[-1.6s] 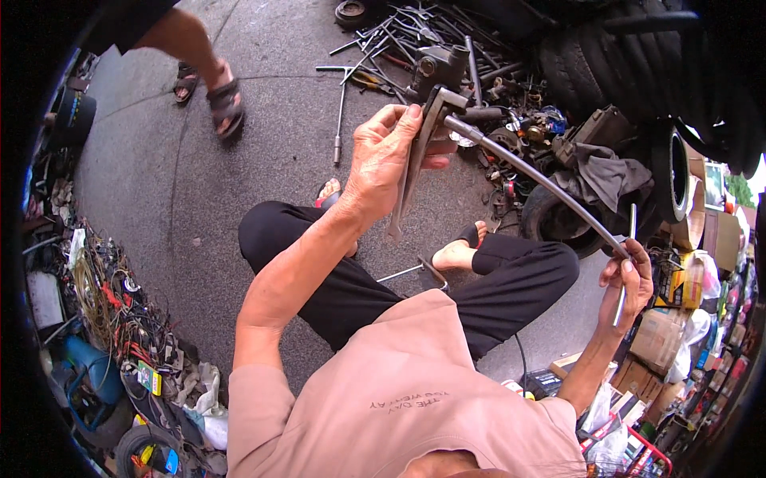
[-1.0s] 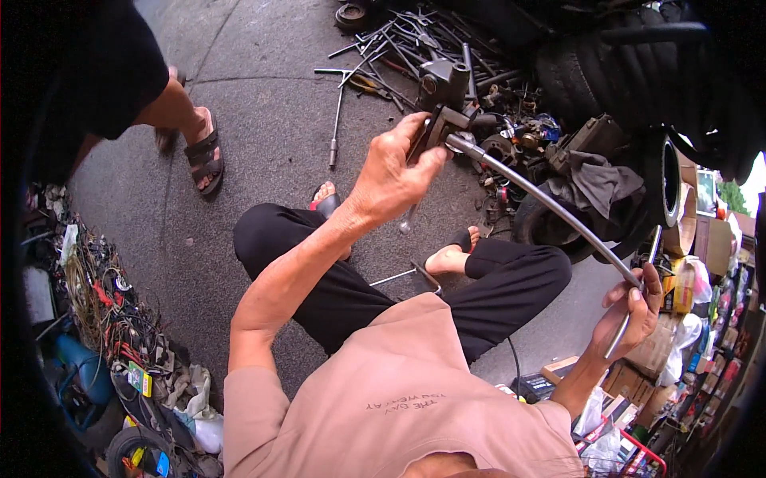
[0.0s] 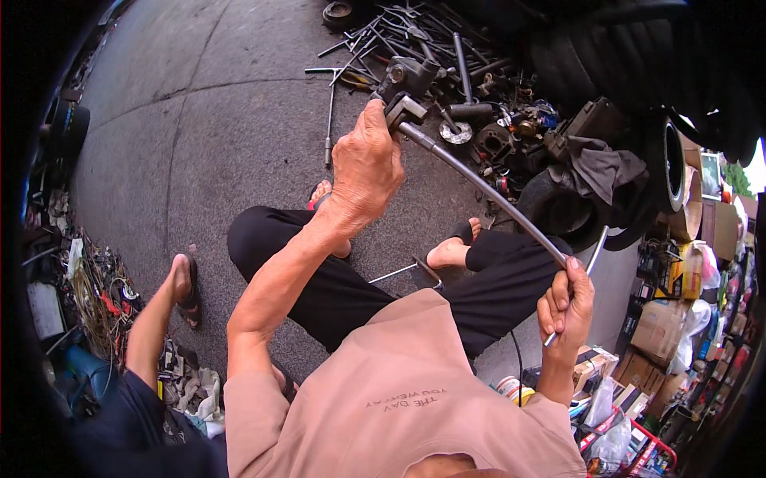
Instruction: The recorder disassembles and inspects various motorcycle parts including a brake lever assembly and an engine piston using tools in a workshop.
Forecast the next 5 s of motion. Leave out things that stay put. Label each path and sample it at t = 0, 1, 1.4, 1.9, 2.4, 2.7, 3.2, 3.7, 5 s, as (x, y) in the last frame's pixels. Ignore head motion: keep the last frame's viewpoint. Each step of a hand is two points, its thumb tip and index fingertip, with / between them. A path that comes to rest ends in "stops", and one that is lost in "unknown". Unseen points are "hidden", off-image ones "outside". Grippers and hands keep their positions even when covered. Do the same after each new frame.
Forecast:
T-handle socket wrench: (491, 194) (502, 190) (504, 216) (511, 229) (516, 201) (519, 208) (516, 213) (519, 218) (504, 263)
brake lever assembly with master cylinder: (402, 96) (397, 99) (409, 113) (425, 127) (431, 117) (430, 115) (425, 114) (436, 119) (425, 168)
left hand: (392, 135)/(383, 107) (389, 135)/(378, 122) (391, 149)/(385, 132) (404, 156)/(395, 143) (414, 128)/(425, 134) (413, 126)/(426, 135) (422, 156)/(418, 138) (427, 163)/(416, 144) (400, 197)/(397, 184)
right hand: (580, 264)/(565, 264) (600, 258)/(587, 258) (575, 288)/(566, 279) (561, 295)/(548, 258) (603, 279)/(582, 268) (604, 294)/(587, 277) (583, 290)/(581, 266) (581, 295)/(585, 277) (541, 320)/(537, 282)

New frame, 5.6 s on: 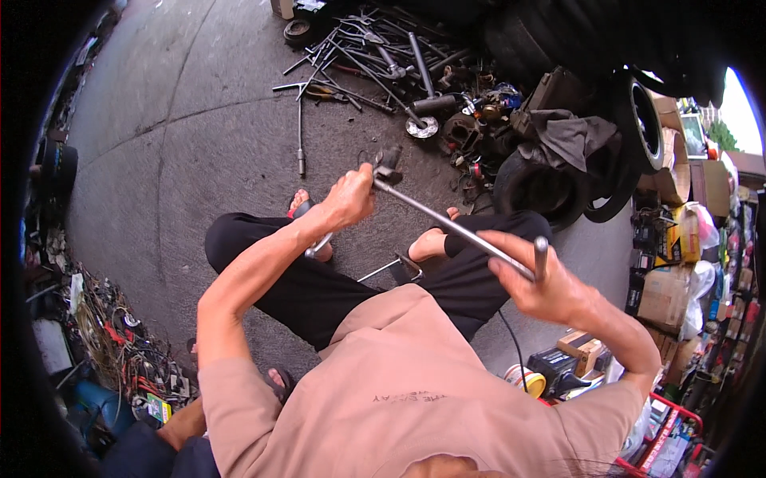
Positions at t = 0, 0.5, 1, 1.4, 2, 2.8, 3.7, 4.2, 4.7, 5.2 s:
T-handle socket wrench: (452, 225) (438, 194) (412, 175) (417, 180) (427, 192) (424, 200) (426, 196) (430, 154) (431, 171) (449, 164)
brake lever assembly with master cylinder: (385, 167) (355, 109) (328, 108) (358, 110) (357, 112) (338, 112) (333, 102) (325, 99) (348, 112) (353, 94)
left hand: (366, 193)/(363, 181) (354, 128)/(333, 135) (332, 122)/(313, 132) (360, 140)/(348, 133) (367, 143)/(352, 135) (359, 138)/(347, 124) (372, 114)/(342, 102) (354, 100)/(328, 112) (361, 119)/(343, 148) (358, 127)/(362, 123)
right hand: (497, 267)/(482, 237) (475, 234)/(470, 205) (481, 212)/(463, 200) (479, 223)/(474, 212) (484, 243)/(475, 234) (490, 248)/(468, 244) (489, 232)/(485, 236) (496, 172)/(502, 189) (470, 195)/(486, 201) (515, 217)/(517, 193)

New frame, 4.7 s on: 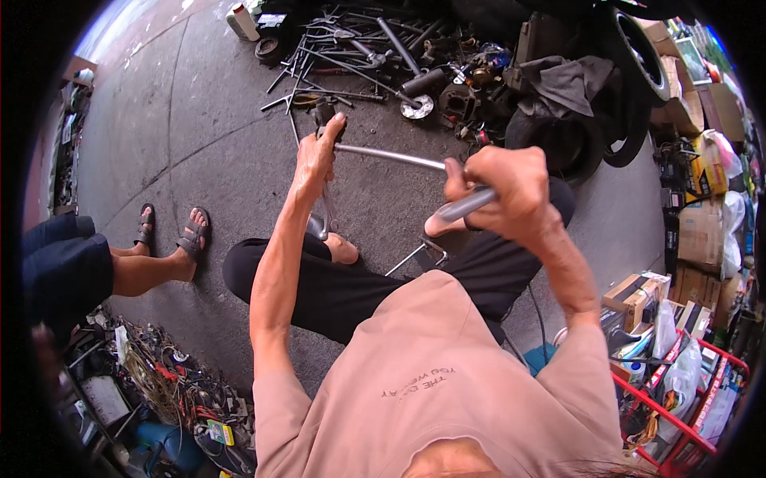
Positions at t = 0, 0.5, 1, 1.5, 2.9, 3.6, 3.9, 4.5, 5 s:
T-handle socket wrench: (409, 159) (434, 143) (429, 152) (426, 99) (435, 144) (478, 158) (476, 162) (451, 180) (451, 187)
brake lever assembly with master cylinder: (326, 117) (321, 100) (328, 110) (300, 98) (320, 101) (353, 98) (361, 98) (346, 123) (350, 126)
small silver combination wrench: hidden (336, 183) (330, 202) (331, 191) hidden (341, 191) (349, 124) hidden hidden
left hand: (340, 120)/(332, 153) (336, 130)/(339, 125) (334, 144)/(335, 138) (312, 125)/(313, 127) (326, 134)/(326, 122) (341, 128)/(361, 118) (349, 135)/(361, 126) (352, 163)/(335, 158) (356, 164)/(337, 160)
right hand: (458, 173)/(476, 176) (518, 183)/(512, 157) (532, 188)/(517, 165) (558, 142)/(565, 104) (527, 187)/(532, 174) (544, 206)/(549, 199) (543, 210)/(551, 204) (536, 227)/(554, 223) (534, 230)/(550, 228)

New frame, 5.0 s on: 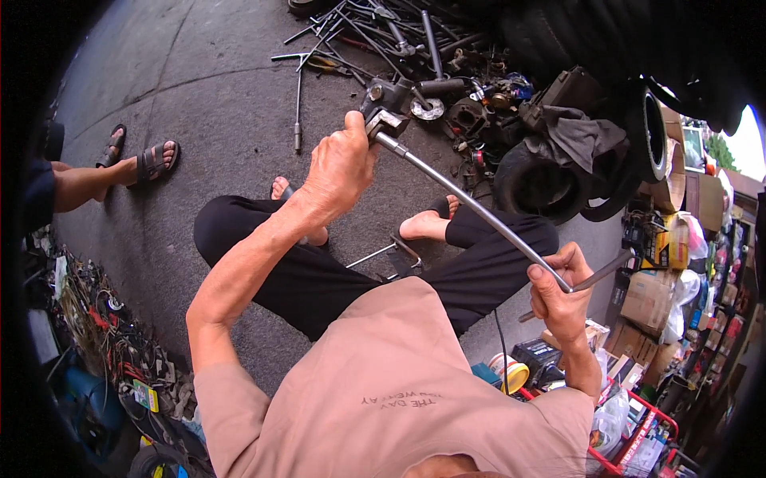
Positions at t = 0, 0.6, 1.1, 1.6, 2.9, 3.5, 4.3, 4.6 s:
T-handle socket wrench: (472, 204) (476, 188) (465, 164) (479, 173) (482, 191) (509, 122) (433, 189) (437, 217)
brake lever assembly with master cylinder: (383, 108) (378, 107) (386, 94) (381, 75) (436, 117) (474, 158) (482, 157) (469, 159)
small silver combination wrench: hidden hidden hidden (340, 95) (367, 158) (378, 168) (391, 180) (371, 216)
left hand: (374, 148)/(357, 137) (360, 143)/(353, 132) (378, 134)/(367, 117) (376, 114)/(369, 103) (415, 161)/(418, 140) (426, 144)/(422, 174) (397, 123)/(409, 125) (426, 163)/(432, 182)
right hand: (540, 267)/(551, 268) (533, 238)/(534, 236) (534, 194)/(529, 202) (570, 228)/(545, 230) (502, 146)/(463, 157) (485, 164)/(473, 155) (503, 168)/(475, 154) (504, 165)/(459, 154)

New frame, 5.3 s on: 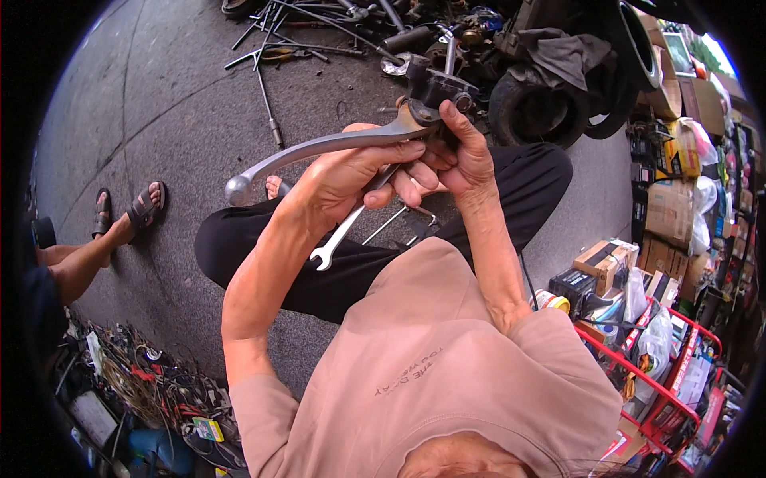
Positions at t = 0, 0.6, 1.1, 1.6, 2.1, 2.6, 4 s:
T-handle socket wrench: (450, 57) (422, 67) (454, 101) (499, 107) (486, 119) (471, 120) (430, 136)
brake lever assembly with master cylinder: (424, 103) (441, 124) (373, 74) (326, 58) (337, 50) (345, 49) (330, 46)
left hand: (420, 142)/(429, 155) (431, 161)/(443, 163) (386, 107)/(381, 111) (339, 87)/(338, 90) (340, 87)/(336, 88) (353, 89)/(353, 90) (333, 74)/(304, 72)
right hand: (456, 99)/(411, 105) (446, 155)/(432, 97) (447, 122)/(453, 123) (603, 161)/(580, 143) (593, 165)/(564, 150) (579, 164)/(551, 154) (507, 187)/(495, 185)

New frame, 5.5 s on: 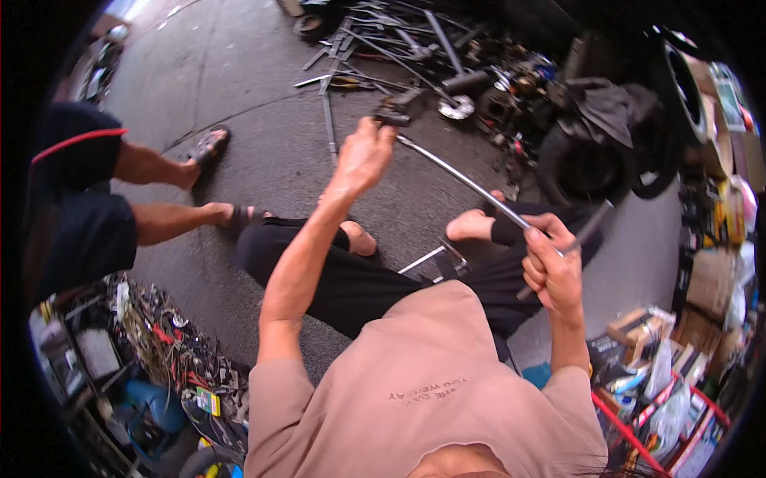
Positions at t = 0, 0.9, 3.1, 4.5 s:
T-handle socket wrench: (476, 189) (533, 221) (551, 209) (501, 133)
brake lever assembly with master cylinder: (391, 112) (323, 104) (198, 73) (198, 73)
small silver combination wrench: hidden (342, 152) hidden (488, 93)
left hand: (393, 127)/(376, 133) (337, 112)/(341, 115) (438, 174)/(428, 163) (510, 115)/(508, 123)
right hand: (534, 233)/(528, 228) (571, 256)/(566, 248) (533, 227)/(531, 238) (496, 136)/(491, 137)

